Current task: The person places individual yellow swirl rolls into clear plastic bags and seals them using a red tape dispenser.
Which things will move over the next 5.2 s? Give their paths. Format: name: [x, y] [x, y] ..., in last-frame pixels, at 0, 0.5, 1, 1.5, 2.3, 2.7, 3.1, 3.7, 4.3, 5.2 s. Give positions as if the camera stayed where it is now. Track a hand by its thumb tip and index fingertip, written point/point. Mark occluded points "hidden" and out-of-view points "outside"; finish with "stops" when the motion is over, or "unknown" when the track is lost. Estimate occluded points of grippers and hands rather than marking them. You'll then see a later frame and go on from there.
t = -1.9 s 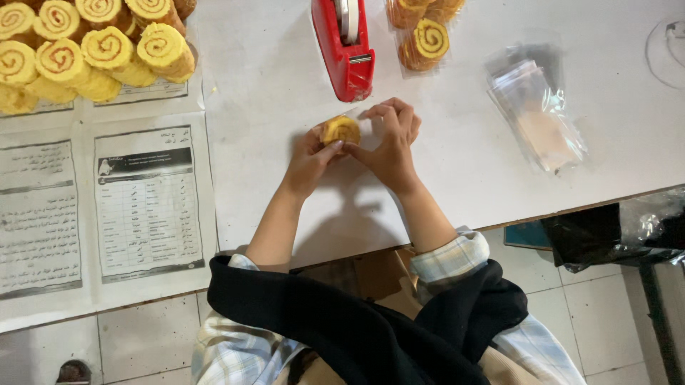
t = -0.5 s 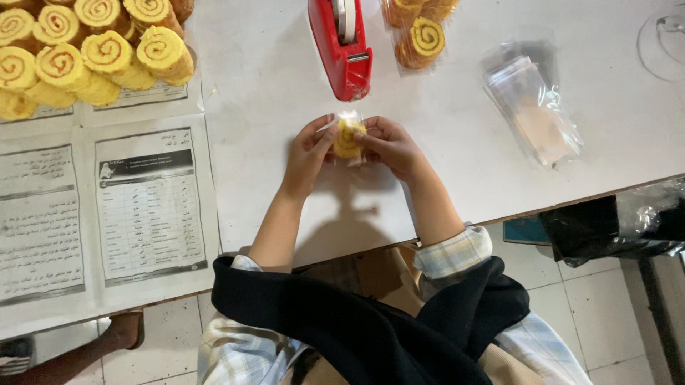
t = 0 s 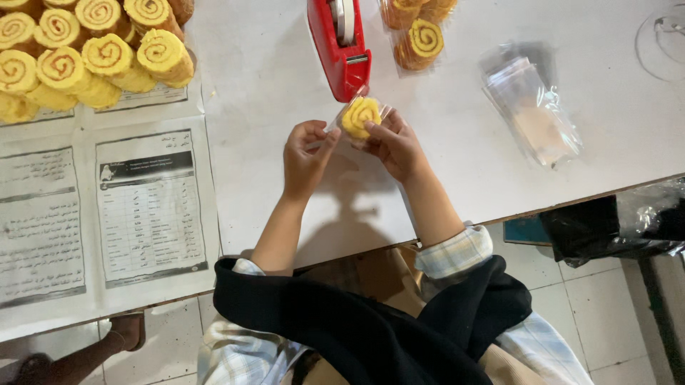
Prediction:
yellow swirl roll in clear wrapper: [361, 118] [354, 121] [348, 119] [343, 117] [347, 130] [434, 37] [424, 29] stops
left hand: [338, 132]/[325, 136] [341, 132]/[331, 136] [331, 126]/[332, 128] [324, 123]/[325, 124] [327, 125]/[325, 125] [329, 121]/[329, 119] [331, 125]/[330, 119] [331, 128]/[330, 121] [333, 130]/[334, 124] [339, 130]/[338, 126]
right hand: [362, 121]/[368, 107] [354, 136]/[359, 119] [356, 129]/[366, 114] [366, 121]/[366, 124] [365, 131]/[362, 119] [449, 46]/[458, 39] [430, 37]/[446, 39] [489, 107]/[511, 87] [513, 118]/[508, 118] [533, 106]/[533, 105]

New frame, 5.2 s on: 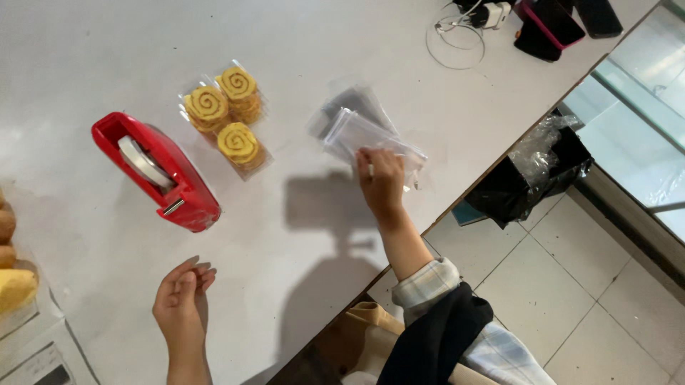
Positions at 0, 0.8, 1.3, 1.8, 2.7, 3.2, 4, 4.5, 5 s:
yellow swirl roll slice: outside outside outside outside outside outside [104, 309] [192, 304] [207, 275]
clear plastic bag: [372, 150] [216, 287] [200, 288] [145, 284] [97, 309] [148, 273] [178, 301] [218, 293] [210, 276]
left hand: [192, 272]/[194, 263] [171, 282]/[196, 255] [132, 286]/[153, 258] [131, 283]/[143, 256] [93, 321]/[81, 285] [118, 284]/[124, 252] [109, 284]/[177, 262] [146, 279]/[216, 262] [145, 282]/[207, 250]
right hand: [361, 154]/[361, 153] [207, 245]/[206, 244] [202, 270]/[194, 263] [177, 258]/[184, 255] outside outside [128, 331]/[45, 287] [219, 334]/[158, 283] [205, 306]/[179, 252]

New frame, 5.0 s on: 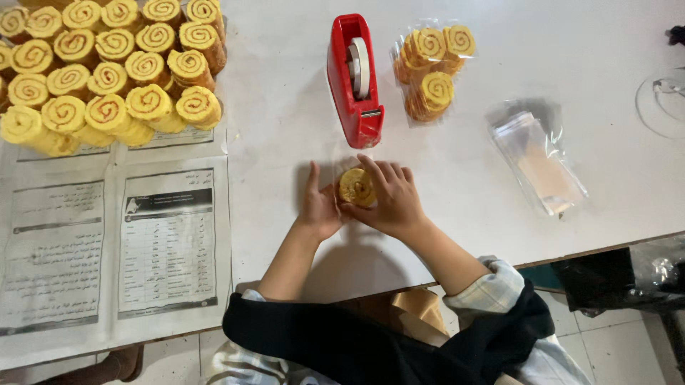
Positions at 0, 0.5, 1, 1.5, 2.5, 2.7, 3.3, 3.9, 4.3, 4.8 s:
yellow swirl roll slice: [358, 187] [365, 197] [363, 197] [349, 189] [362, 191] [364, 196] [360, 195] [343, 182] [339, 181] [348, 189]
clear plastic bag: [353, 189] [362, 195] [362, 197] [366, 203] [361, 200] [361, 200] [360, 200] [348, 192] [344, 186] [345, 176]
left hand: [309, 164]/[358, 168] [320, 164]/[368, 174] [320, 166]/[366, 175] [314, 160]/[372, 176] [305, 161]/[362, 164] [307, 166]/[363, 171] [308, 165]/[362, 169] [288, 156]/[349, 153] [317, 160]/[344, 152] [337, 171]/[354, 157]
right hand: [346, 209]/[360, 155] [373, 218]/[359, 164] [355, 220]/[345, 170] [347, 212]/[343, 171] [360, 221]/[359, 162] [359, 224]/[354, 169] [357, 221]/[349, 171] [367, 241]/[359, 195] [366, 223]/[367, 216] [365, 197]/[369, 193]

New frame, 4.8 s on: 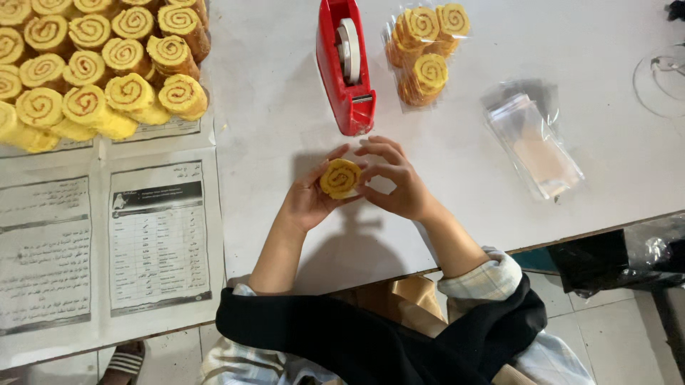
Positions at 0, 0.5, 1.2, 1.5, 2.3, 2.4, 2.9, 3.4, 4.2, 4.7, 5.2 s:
yellow swirl roll slice: [340, 179] [341, 176] [362, 200] [354, 187] [357, 192] [351, 187] [345, 184] [346, 183] stops
clear plastic bag: [337, 166] [338, 161] [362, 183] [355, 184] [356, 190] [351, 185] [346, 184] [346, 183] [353, 187] [350, 181] [349, 170]
left hand: [328, 160]/[346, 145] [321, 163]/[344, 145] [366, 203]/[376, 170] [355, 186]/[361, 165] [359, 191]/[370, 170] [351, 189]/[362, 163] [337, 172]/[355, 159] [321, 171]/[353, 153] [309, 153]/[361, 158] [303, 150]/[355, 156] [302, 153]/[356, 152]
right hand: [357, 187]/[361, 182] [360, 175]/[363, 169] [374, 158]/[381, 128] [363, 173]/[361, 167] [362, 182]/[359, 180] [361, 186]/[359, 188] [354, 193]/[357, 193] [358, 186]/[356, 180] [351, 200]/[358, 147] [357, 226]/[356, 151] [365, 184]/[366, 181]

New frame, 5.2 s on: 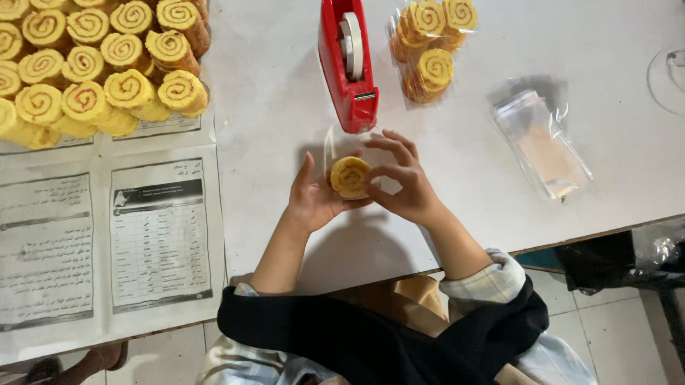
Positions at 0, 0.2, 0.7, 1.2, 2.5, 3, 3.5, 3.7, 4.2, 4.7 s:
yellow swirl roll slice: [350, 178] [350, 178] [358, 185] [346, 180] [346, 173] [347, 175] [347, 174] [348, 174] [345, 170] [339, 166]
left hand: [302, 151]/[358, 150] [343, 182]/[363, 151] [359, 190]/[371, 163] [343, 172]/[360, 156] [345, 176]/[355, 148] [345, 176]/[355, 149] [346, 176]/[356, 148] [346, 176]/[357, 149] [342, 172]/[352, 146] [336, 166]/[345, 143]
right hand: [366, 183]/[367, 181] [367, 176]/[368, 171] [378, 150]/[393, 111] [362, 186]/[357, 185] [372, 169]/[374, 168] [370, 172]/[373, 170] [370, 167]/[373, 168] [370, 168]/[373, 167] [366, 162]/[372, 147] [374, 76]/[392, 98]

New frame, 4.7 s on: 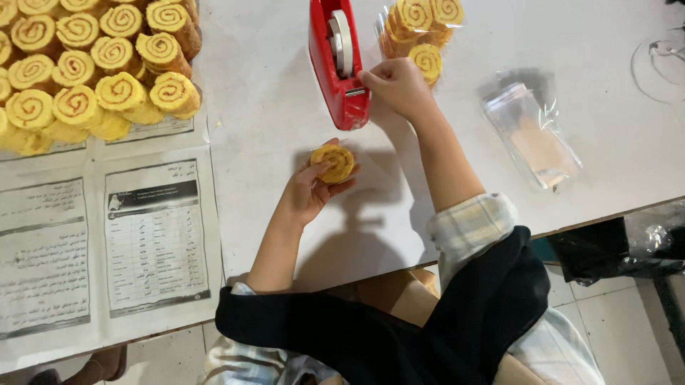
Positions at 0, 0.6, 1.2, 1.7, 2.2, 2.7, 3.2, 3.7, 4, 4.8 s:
piece of clear tape: hidden [351, 76] [357, 106] [356, 109] [354, 137] [333, 172] [331, 171] [330, 168] [330, 166] hidden
right hand: [362, 73]/[381, 94] [352, 77]/[364, 89] [358, 107]/[358, 111] [355, 109]/[353, 115] [355, 142]/[355, 143] [334, 175]/[336, 168] [329, 175]/[332, 168] [329, 173]/[332, 164] [329, 173]/[333, 155] [333, 163]/[353, 122]

